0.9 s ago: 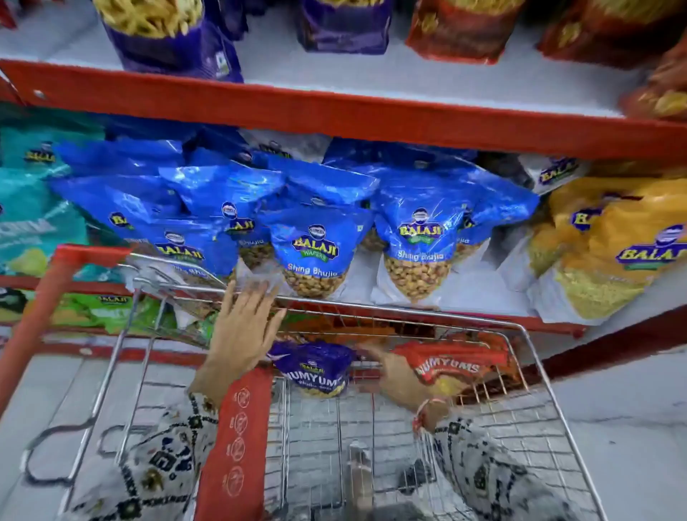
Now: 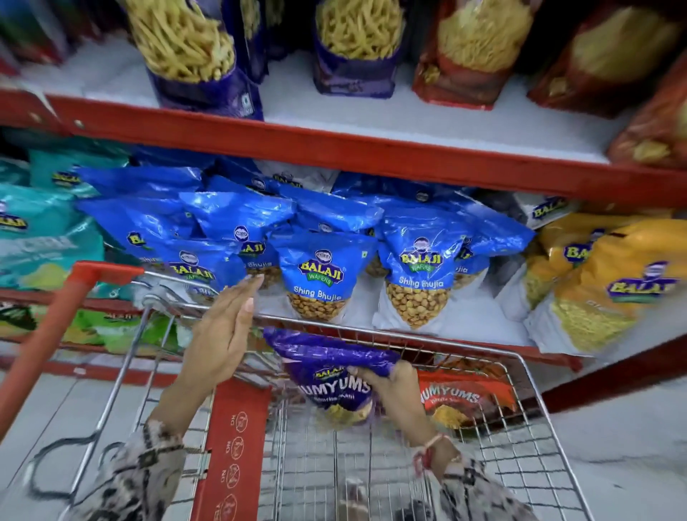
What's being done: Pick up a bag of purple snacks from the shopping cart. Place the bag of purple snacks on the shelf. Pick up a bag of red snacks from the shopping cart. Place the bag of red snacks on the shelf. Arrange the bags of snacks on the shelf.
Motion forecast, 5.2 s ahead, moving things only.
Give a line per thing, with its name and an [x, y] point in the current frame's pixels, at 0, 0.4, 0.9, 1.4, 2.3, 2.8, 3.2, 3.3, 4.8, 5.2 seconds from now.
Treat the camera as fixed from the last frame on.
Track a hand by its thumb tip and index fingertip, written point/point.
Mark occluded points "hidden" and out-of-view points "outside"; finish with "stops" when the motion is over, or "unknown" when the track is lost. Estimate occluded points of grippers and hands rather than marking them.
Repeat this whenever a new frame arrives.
purple Numyums snack bag: [333, 378] [381, 281] outside outside [383, 103] stops
red Numyums snack bag: [458, 400] [458, 400] [458, 400] [458, 400] [458, 400] [458, 400] [452, 388] [451, 390] outside outside
left hand: [251, 300]/[261, 276] [247, 226]/[261, 196] [309, 148]/[303, 108] [309, 159]/[305, 113] [360, 337]/[353, 299] [382, 351]/[369, 322] unknown
right hand: [350, 371]/[353, 371] [417, 272]/[418, 259] outside outside [465, 348]/[468, 344] unknown

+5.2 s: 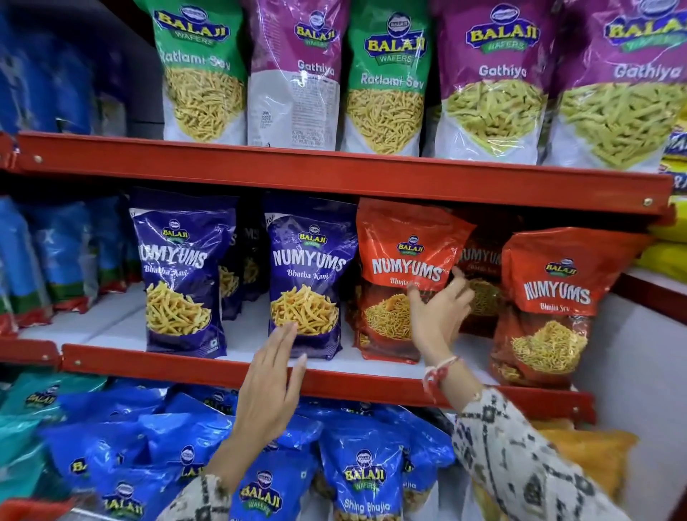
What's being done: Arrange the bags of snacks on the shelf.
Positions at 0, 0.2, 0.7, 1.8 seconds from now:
red Numyums snack bag: [403, 278] [404, 279] [404, 279] [411, 289]
left hand: [303, 355]/[295, 321] [285, 310]/[272, 286] [264, 314]/[265, 289] [370, 314]/[370, 297]
right hand: [412, 284]/[451, 273] [347, 298]/[362, 280] [318, 317]/[328, 290] [442, 323]/[449, 302]

